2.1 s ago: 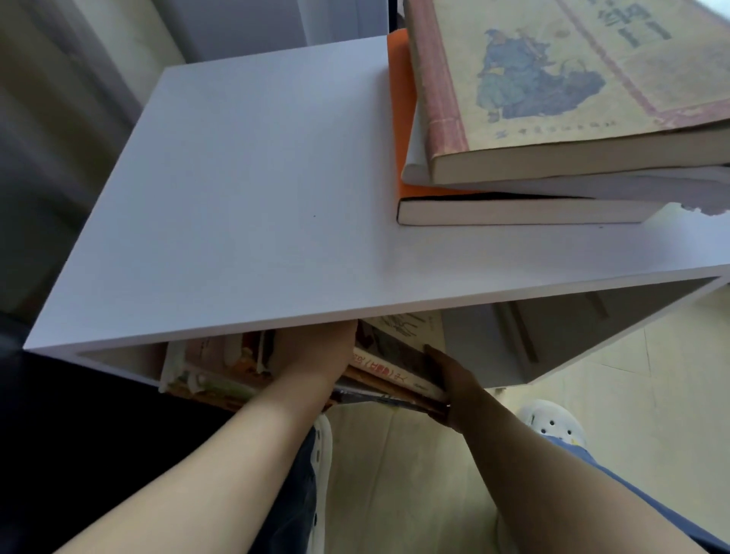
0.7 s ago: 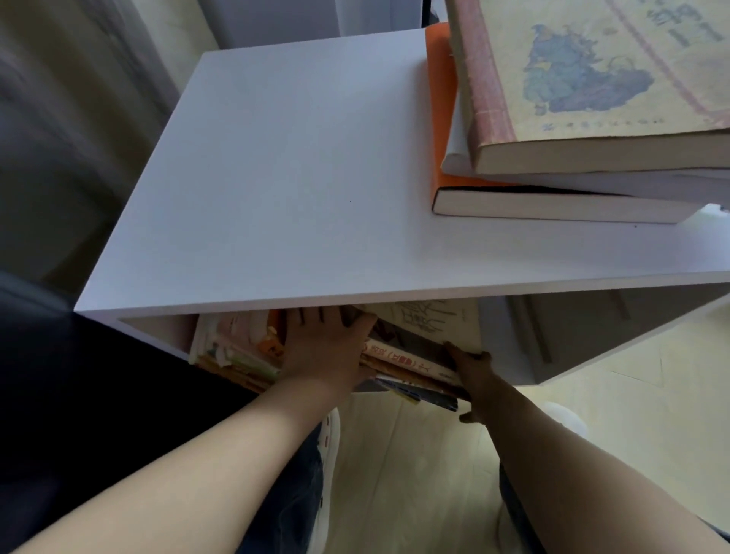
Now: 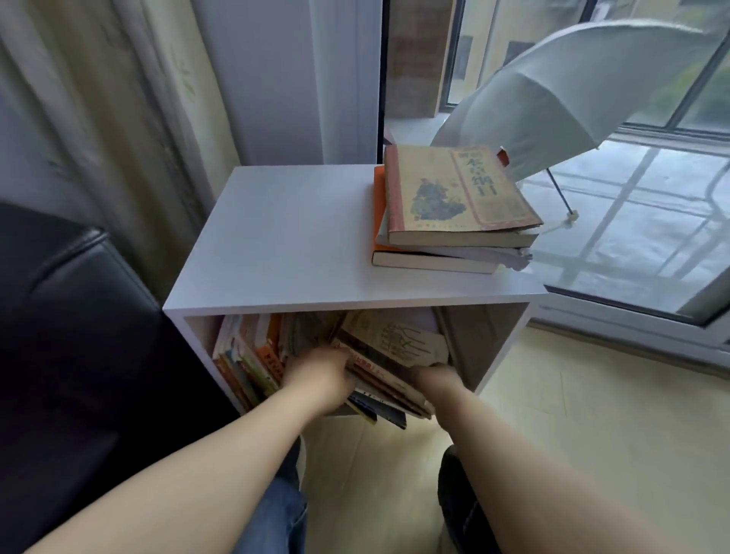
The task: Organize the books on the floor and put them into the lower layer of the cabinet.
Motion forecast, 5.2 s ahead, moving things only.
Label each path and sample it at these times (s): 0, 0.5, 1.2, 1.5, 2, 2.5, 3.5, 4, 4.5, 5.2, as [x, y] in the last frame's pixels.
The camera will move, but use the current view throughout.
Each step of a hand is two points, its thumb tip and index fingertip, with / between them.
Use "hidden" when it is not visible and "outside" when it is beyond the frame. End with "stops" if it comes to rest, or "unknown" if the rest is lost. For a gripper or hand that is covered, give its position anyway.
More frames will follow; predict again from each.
thick tan book with red border: [456, 192] [456, 192] [458, 189] [463, 186] [469, 185] [483, 184] [303, 178] [295, 234] [310, 239] [307, 240]
orange book: [428, 260] [428, 260] [428, 260] [428, 260] [428, 260] [428, 260] [428, 260] [428, 260] [428, 260] [423, 204]
magazine with cartoon cover: [456, 251] [456, 251] [456, 251] [387, 229] [392, 219] [414, 206] [278, 240] [223, 207] stops
left hand: [359, 368]/[359, 360] [380, 255]/[382, 259] [375, 208]/[386, 236] [392, 231]/[380, 252] [391, 231]/[386, 230] [421, 212]/[423, 219] [204, 269]/[184, 257] [267, 247]/[264, 244] [256, 230]/[267, 238] [269, 232]/[266, 240]
right hand: [410, 368]/[408, 372] [433, 274]/[427, 274] [382, 241]/[412, 204] [395, 209]/[421, 197] [415, 189]/[431, 186] [447, 175]/[463, 189] [341, 167]/[346, 198] [312, 240]/[337, 225] [368, 236]/[372, 220] [375, 259]/[388, 216]

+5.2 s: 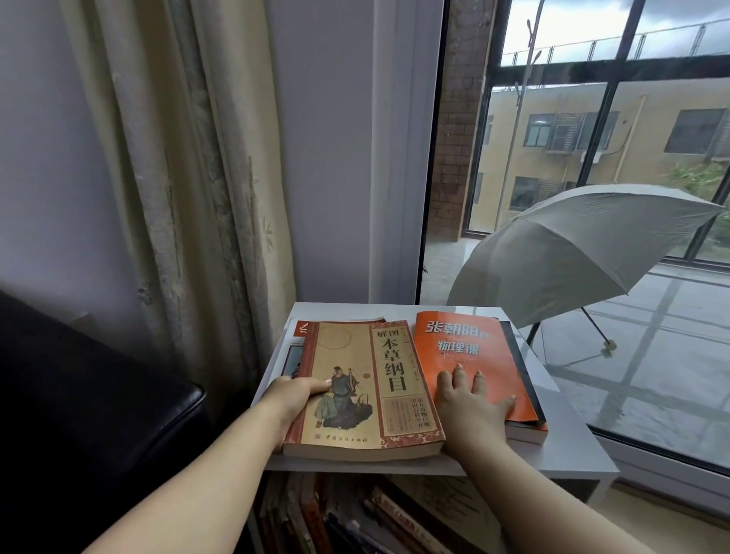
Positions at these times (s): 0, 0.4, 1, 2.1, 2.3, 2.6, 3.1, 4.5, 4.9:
thick tan book with red border: [362, 386] [361, 384] [362, 385] [363, 457] [369, 464] [364, 393] [355, 248] outside outside
orange book: [477, 366] [485, 366] [487, 371] [344, 374] [343, 384] [336, 314] [334, 401] outside outside
left hand: [332, 384]/[327, 388] [329, 381]/[329, 387] [329, 378]/[326, 384] [337, 365]/[330, 378] [334, 370]/[325, 378] [320, 314]/[296, 300] [337, 356]/[306, 307] outside [412, 547]/outside
right hand: [429, 415]/[440, 369] [438, 386]/[431, 354] [458, 473]/[452, 418] [381, 362]/[403, 373] [382, 363]/[401, 372] [393, 306]/[435, 267] [372, 336]/[404, 292] outside outside/[436, 539]

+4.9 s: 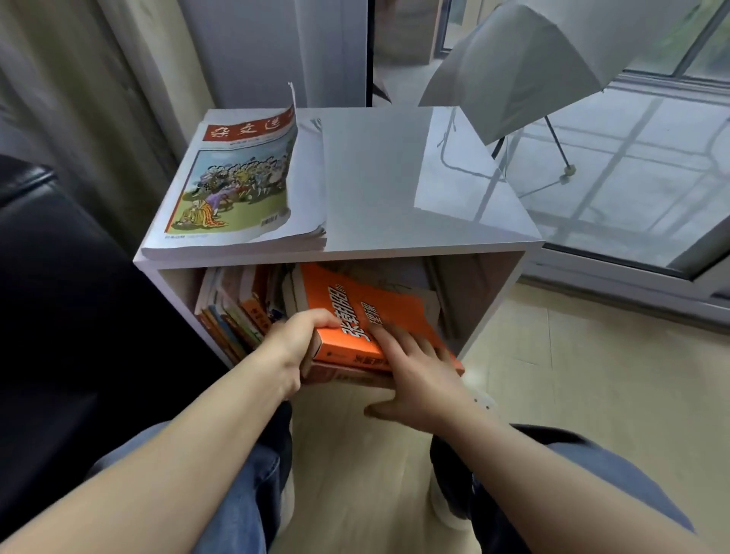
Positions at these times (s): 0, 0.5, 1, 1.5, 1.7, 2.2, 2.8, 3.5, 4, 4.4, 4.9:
thick tan book with red border: [348, 376] [353, 304] [381, 283] [375, 275] [367, 303] [372, 299] [381, 297] [357, 290] [373, 317] [383, 320] [383, 320]
orange book: [371, 320] [388, 296] [411, 278] [452, 284] [411, 301] [413, 299] [417, 299] [385, 297] [403, 303] [393, 302] [393, 302]
bunch of books with beige top cover: [394, 280] [394, 280] [362, 330] [370, 327] [358, 339] [364, 339] [378, 348] [345, 326] [355, 332] [377, 347] [369, 348]
left hand: [342, 320]/[338, 332] [308, 282]/[328, 306] [311, 286]/[325, 286] [332, 285]/[337, 292] [333, 294]/[334, 294] [347, 297]/[348, 303] [350, 302]/[348, 310] [323, 288]/[319, 282] [332, 295]/[326, 296] [350, 311]/[342, 297] [363, 328]/[333, 304]
right hand: [362, 400]/[369, 315] [378, 314]/[391, 281] [400, 289]/[412, 255] [390, 291]/[397, 271] [385, 325]/[389, 300] [392, 324]/[396, 299] [397, 323]/[403, 297] [363, 318]/[373, 287] [390, 332]/[401, 304] [418, 346]/[422, 338] [385, 339]/[373, 356]

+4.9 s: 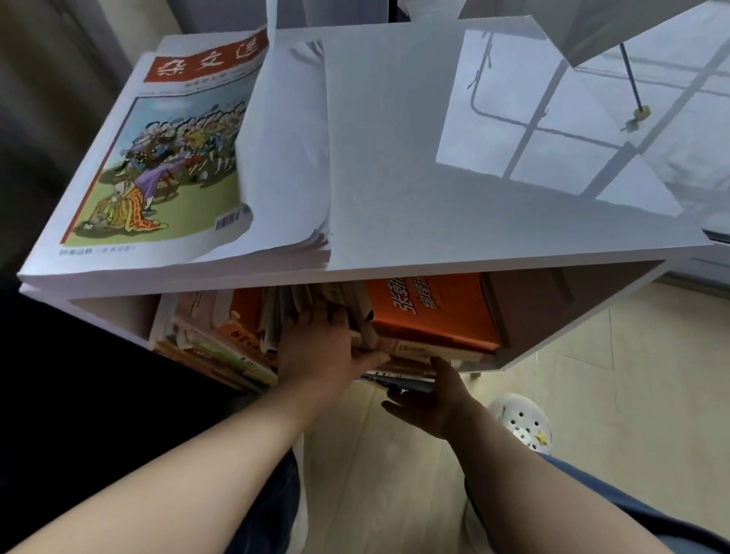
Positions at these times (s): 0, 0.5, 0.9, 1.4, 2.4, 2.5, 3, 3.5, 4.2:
bunch of books with beige top cover: [394, 368] [401, 361] [381, 355] [381, 358] [398, 362] [401, 361] [405, 361] [410, 362] [411, 365]
left hand: [386, 347]/[346, 309] [364, 345]/[353, 318] [347, 401]/[346, 389] [313, 362]/[312, 344] [279, 352]/[249, 298] [280, 354]/[251, 297] [285, 369]/[272, 348] [291, 364]/[275, 349] [288, 354]/[267, 339]
right hand: [414, 352]/[398, 370] [419, 360]/[410, 372] [409, 355]/[400, 363] [407, 356]/[402, 359] [300, 362]/[262, 322] [303, 360]/[265, 319] [310, 383]/[305, 330] [317, 389]/[308, 362] [310, 357]/[314, 324]

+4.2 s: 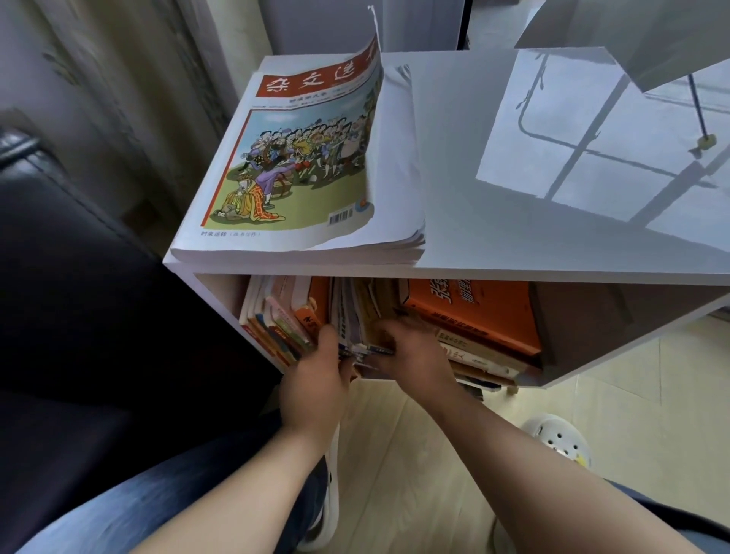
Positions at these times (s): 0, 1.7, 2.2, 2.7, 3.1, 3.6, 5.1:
thick tan book with red border: [473, 348] [457, 312] [467, 318] [485, 312] [495, 316] [497, 314] hidden
orange book: [473, 314] [469, 303] [471, 307] [477, 306] [483, 297] [488, 303] [480, 319]
bunch of books with beige top cover: [462, 368] [430, 343] [435, 347] [442, 345] [446, 344] [439, 341] [384, 337]
left hand: [349, 345]/[330, 329] [410, 265]/[420, 277] unknown
right hand: [366, 350]/[370, 321] [493, 321]/[492, 308] [501, 307]/[505, 309] [505, 299]/[496, 307] [510, 302]/[500, 308] [496, 307]/[493, 309] [370, 330]/[366, 277]

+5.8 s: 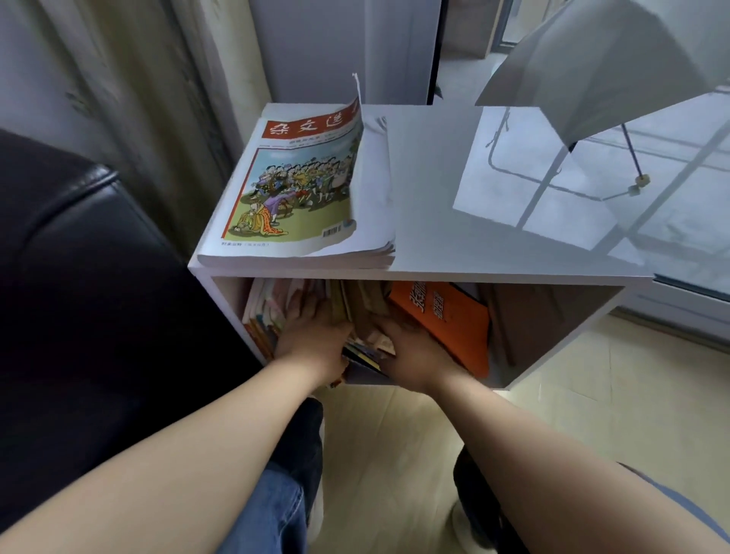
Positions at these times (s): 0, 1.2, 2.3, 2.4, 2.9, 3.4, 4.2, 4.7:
magazine with cartoon cover: [302, 186] [338, 189] [435, 376] [451, 425] [447, 346] [441, 325] [477, 311] [476, 314]
bunch of books with beige top cover: [363, 337] [420, 368] stops
left hand: [347, 348]/[354, 311] [303, 198]/[318, 219] [342, 296]/[427, 333] [342, 301]/[414, 341] [397, 360]/[409, 328] [410, 306]/[397, 273] [408, 307]/[404, 302] [429, 310]/[415, 313]
right hand: [372, 360]/[365, 315] [407, 231]/[399, 235] [486, 460]/[462, 416] [489, 472]/[467, 440] [499, 414]/[477, 385] [437, 365]/[449, 321] [480, 321]/[481, 326] [478, 328]/[477, 336]

